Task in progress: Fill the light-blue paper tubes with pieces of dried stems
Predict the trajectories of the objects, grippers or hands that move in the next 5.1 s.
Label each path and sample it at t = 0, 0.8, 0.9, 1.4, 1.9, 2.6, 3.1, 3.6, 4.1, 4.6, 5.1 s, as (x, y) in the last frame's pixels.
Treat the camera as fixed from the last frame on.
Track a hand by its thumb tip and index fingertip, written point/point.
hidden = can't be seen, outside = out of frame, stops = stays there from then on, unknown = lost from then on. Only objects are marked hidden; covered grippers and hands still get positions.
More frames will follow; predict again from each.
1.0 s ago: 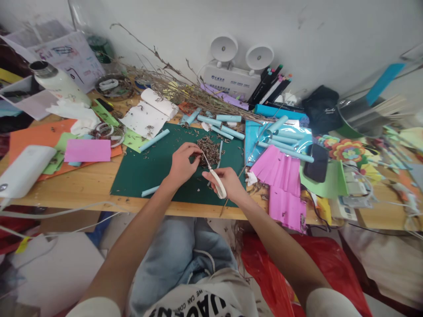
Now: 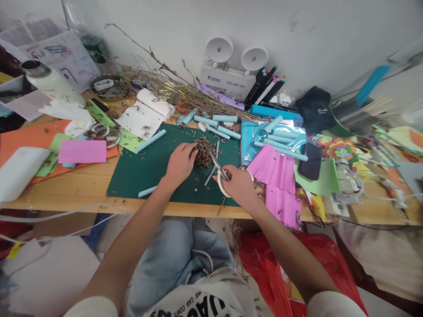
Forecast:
white-handled scissors: (220, 172) (283, 138) (283, 135) (284, 139) stops
right hand: (218, 175)/(222, 171) (281, 126)/(286, 127) (271, 128)/(274, 127) (205, 152)/(201, 150) (205, 149)/(199, 147) (205, 151)/(200, 149) (204, 152)/(199, 150) (203, 151)/(197, 150) (202, 158)/(196, 152) (203, 149)/(198, 148) (203, 149)/(197, 147)

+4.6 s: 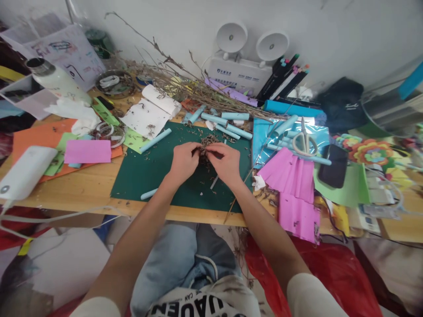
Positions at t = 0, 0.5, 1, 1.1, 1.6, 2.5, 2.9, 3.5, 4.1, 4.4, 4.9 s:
left hand: (198, 151)/(205, 149) (200, 149)/(206, 147) (200, 149)/(205, 148) (200, 148)/(205, 147) (197, 146)/(202, 137) (202, 149)/(206, 147) (200, 149)/(205, 146) (198, 156)/(204, 153) (197, 154)/(204, 146) (204, 150)/(208, 146) (200, 147)/(204, 143)
right hand: (210, 150)/(205, 149) (210, 149)/(204, 147) (209, 148)/(205, 147) (210, 148)/(205, 147) (213, 147)/(209, 136) (210, 148)/(206, 147) (209, 149)/(205, 148) (212, 152)/(207, 147) (212, 152)/(205, 149) (215, 152)/(208, 144) (217, 144)/(213, 142)

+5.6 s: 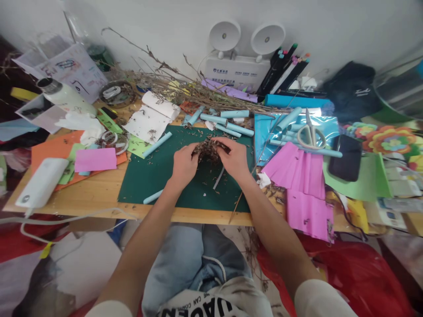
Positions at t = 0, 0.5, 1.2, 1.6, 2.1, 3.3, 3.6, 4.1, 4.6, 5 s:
pile of dried stem pieces: (208, 150) (206, 154) (202, 157) stops
light-blue paper tube: (153, 196) (153, 196) (159, 192) (163, 190) (190, 149) (182, 136) (185, 136) (192, 144) (198, 145) (198, 145)
left hand: (197, 152)/(203, 144) (192, 151)/(198, 141) (183, 149)/(186, 143) (165, 192)/(165, 187) (192, 152)/(193, 148) (179, 133)/(179, 129) (184, 135)/(185, 134) (192, 141)/(194, 141) (197, 145)/(198, 143) (197, 149)/(198, 143)
right hand: (217, 147)/(210, 141) (211, 153)/(207, 145) (219, 148)/(213, 141) (216, 150)/(213, 144) (215, 150)/(213, 144) (216, 150)/(212, 148) (214, 148)/(212, 145) (205, 145)/(201, 146) (211, 144)/(206, 146) (214, 141)/(212, 143)

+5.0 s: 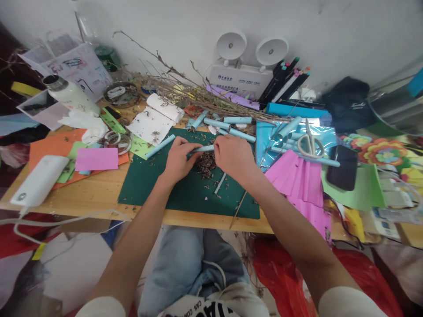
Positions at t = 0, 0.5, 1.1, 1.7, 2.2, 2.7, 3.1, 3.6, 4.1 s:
light-blue paper tube: (204, 149) (193, 146) (190, 145) (195, 148) stops
right hand: (218, 146)/(216, 147) (215, 156)/(215, 152) (221, 149)/(218, 149) (215, 150)/(213, 149) (218, 145)/(215, 143) (202, 144)/(199, 146) (200, 151)/(196, 149) (213, 146)/(208, 146) (214, 147)/(210, 148)

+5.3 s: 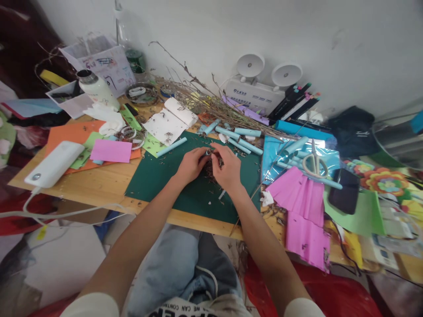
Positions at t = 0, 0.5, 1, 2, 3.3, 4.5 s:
thin pale plastic strip: (222, 194) (222, 194) (222, 194) (222, 194) (233, 175) (229, 144)
right hand: (215, 155)/(208, 150) (215, 158)/(207, 154) (214, 158)/(206, 153) (215, 158)/(210, 153) (237, 173)/(237, 177) (209, 145)/(207, 148)

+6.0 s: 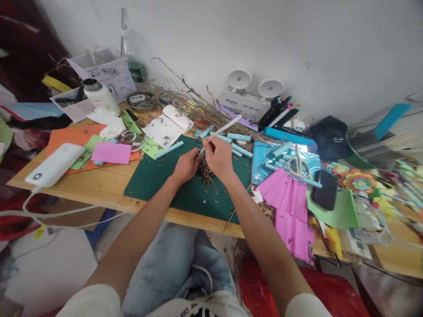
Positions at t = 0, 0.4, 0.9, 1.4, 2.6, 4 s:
thin pale plastic strip: (223, 129) (216, 143) (218, 137) (224, 133) (219, 145) (214, 139)

